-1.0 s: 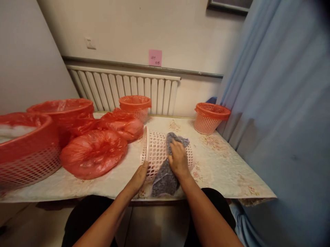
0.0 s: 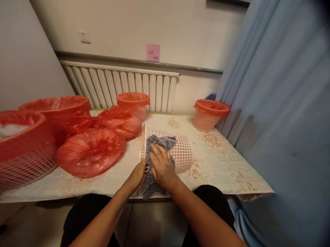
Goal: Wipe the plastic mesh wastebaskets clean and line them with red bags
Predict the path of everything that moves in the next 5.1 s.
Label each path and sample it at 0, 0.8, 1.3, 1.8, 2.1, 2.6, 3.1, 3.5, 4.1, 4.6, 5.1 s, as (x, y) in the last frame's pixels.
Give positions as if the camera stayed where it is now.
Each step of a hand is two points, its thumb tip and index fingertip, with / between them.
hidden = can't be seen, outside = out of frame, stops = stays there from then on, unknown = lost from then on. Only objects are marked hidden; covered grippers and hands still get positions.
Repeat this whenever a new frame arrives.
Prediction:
grey cleaning cloth: (157, 161) (178, 163) (162, 159) (167, 164) (177, 164) (169, 162) (168, 164) (175, 164) (155, 158) (175, 162) (159, 157)
left hand: (144, 156)/(156, 162) (150, 171)/(157, 168) (149, 170)/(159, 175) (143, 151)/(155, 161) (147, 156)/(156, 162) (150, 162)/(158, 164) (146, 156)/(157, 162) (146, 152)/(159, 158) (147, 152)/(158, 153) (148, 157)/(160, 161) (145, 150)/(157, 154)
right hand: (153, 165)/(148, 153) (185, 146)/(184, 140) (162, 162)/(156, 150) (171, 152)/(167, 143) (185, 146)/(183, 141) (170, 154)/(167, 144) (172, 151)/(169, 142) (183, 146)/(181, 140) (154, 165)/(149, 153) (182, 146)/(180, 141) (156, 163)/(153, 151)

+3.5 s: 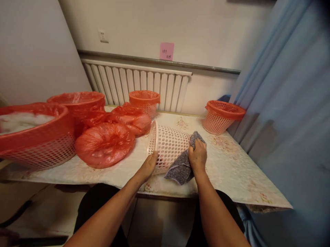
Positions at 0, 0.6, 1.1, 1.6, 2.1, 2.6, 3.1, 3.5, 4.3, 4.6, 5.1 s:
grey cleaning cloth: (184, 163) (165, 155) (183, 162) (168, 155) (185, 162) (183, 162) (170, 158) (185, 160) (178, 160) (186, 160) (167, 153)
left hand: (156, 149)/(168, 156) (156, 149)/(167, 151) (158, 154)/(168, 160) (155, 147)/(166, 152) (155, 146)/(167, 153) (158, 156)/(166, 162) (156, 145)/(166, 153) (159, 156)/(163, 160) (157, 147)/(165, 154) (159, 157)/(162, 162) (158, 157)/(163, 162)
right hand: (193, 147)/(191, 140) (163, 162)/(159, 150) (192, 146)/(190, 141) (165, 161)/(162, 149) (193, 147)/(191, 140) (190, 148)/(188, 142) (172, 155)/(169, 144) (196, 147)/(195, 141) (184, 149)/(183, 140) (199, 146)/(197, 143) (164, 163)/(161, 151)

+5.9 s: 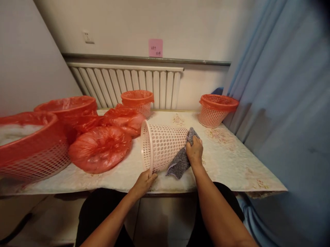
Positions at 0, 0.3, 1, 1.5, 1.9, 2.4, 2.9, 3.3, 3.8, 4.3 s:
pale pink mesh wastebasket: (165, 146) (164, 145) (165, 150) (163, 160) (152, 161) (150, 161) (155, 158) (157, 159) (156, 158) (162, 151)
grey cleaning cloth: (182, 157) (160, 151) (173, 158) (176, 150) (178, 149) (172, 151) (180, 153) (189, 173) (183, 149) (183, 139)
left hand: (158, 172)/(160, 172) (159, 166)/(161, 169) (173, 184)/(172, 177) (155, 163)/(152, 152) (139, 148)/(139, 150) (135, 155)/(138, 155) (141, 156)/(144, 157) (137, 159)/(140, 159) (133, 161)/(133, 161) (144, 164)/(144, 162)
right hand: (189, 142)/(187, 138) (160, 163)/(155, 152) (170, 142)/(168, 137) (171, 156)/(165, 146) (162, 152)/(154, 147) (154, 152)/(153, 152) (179, 157)/(180, 153) (188, 168)/(189, 168) (183, 150)/(182, 149) (162, 136)/(162, 137)

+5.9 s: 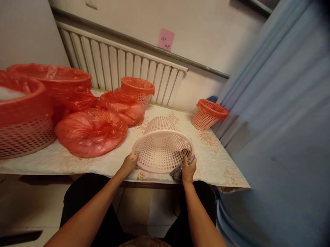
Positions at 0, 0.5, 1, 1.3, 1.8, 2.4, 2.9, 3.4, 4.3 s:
pale pink mesh wastebasket: (162, 145) (163, 142) (161, 137) (162, 138) (160, 135) (164, 139) (167, 140) stops
grey cleaning cloth: (181, 167) (183, 159) (185, 144) (182, 152) (168, 163) (180, 183) (164, 140) (152, 152) (152, 155)
left hand: (140, 154)/(140, 158) (144, 153)/(145, 153) (145, 150)/(147, 150) (145, 151)/(147, 150) (145, 151)/(147, 147) (148, 155)/(150, 151) (151, 159)/(153, 155) stops
right hand: (186, 156)/(188, 156) (188, 147)/(190, 148) (184, 133)/(185, 130) (186, 141)/(189, 141) (172, 151)/(175, 150) (187, 166)/(189, 165) (177, 132)/(177, 129) (153, 154)/(148, 149) (151, 150)/(148, 146)

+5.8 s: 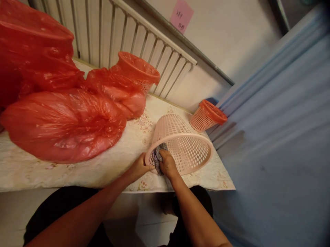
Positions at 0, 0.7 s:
pale pink mesh wastebasket: (177, 145) (182, 151)
left hand: (154, 166)/(154, 156) (150, 157)/(148, 156)
right hand: (163, 162)/(156, 153) (169, 167)/(162, 158)

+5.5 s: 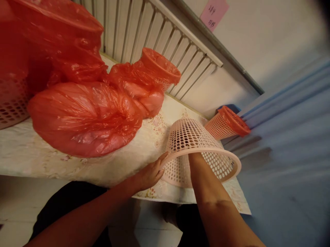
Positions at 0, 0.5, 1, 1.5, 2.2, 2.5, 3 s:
pale pink mesh wastebasket: (196, 152) (198, 154) (196, 156) (199, 160) stops
grey cleaning cloth: hidden hidden (171, 163) (173, 170) (176, 171) (175, 173) (183, 174)
left hand: (163, 170)/(168, 152) (163, 171)/(169, 153) (162, 171)/(168, 153) (165, 170)/(161, 170) (167, 178)/(166, 174) (167, 175)/(164, 176) (171, 182)/(170, 179)

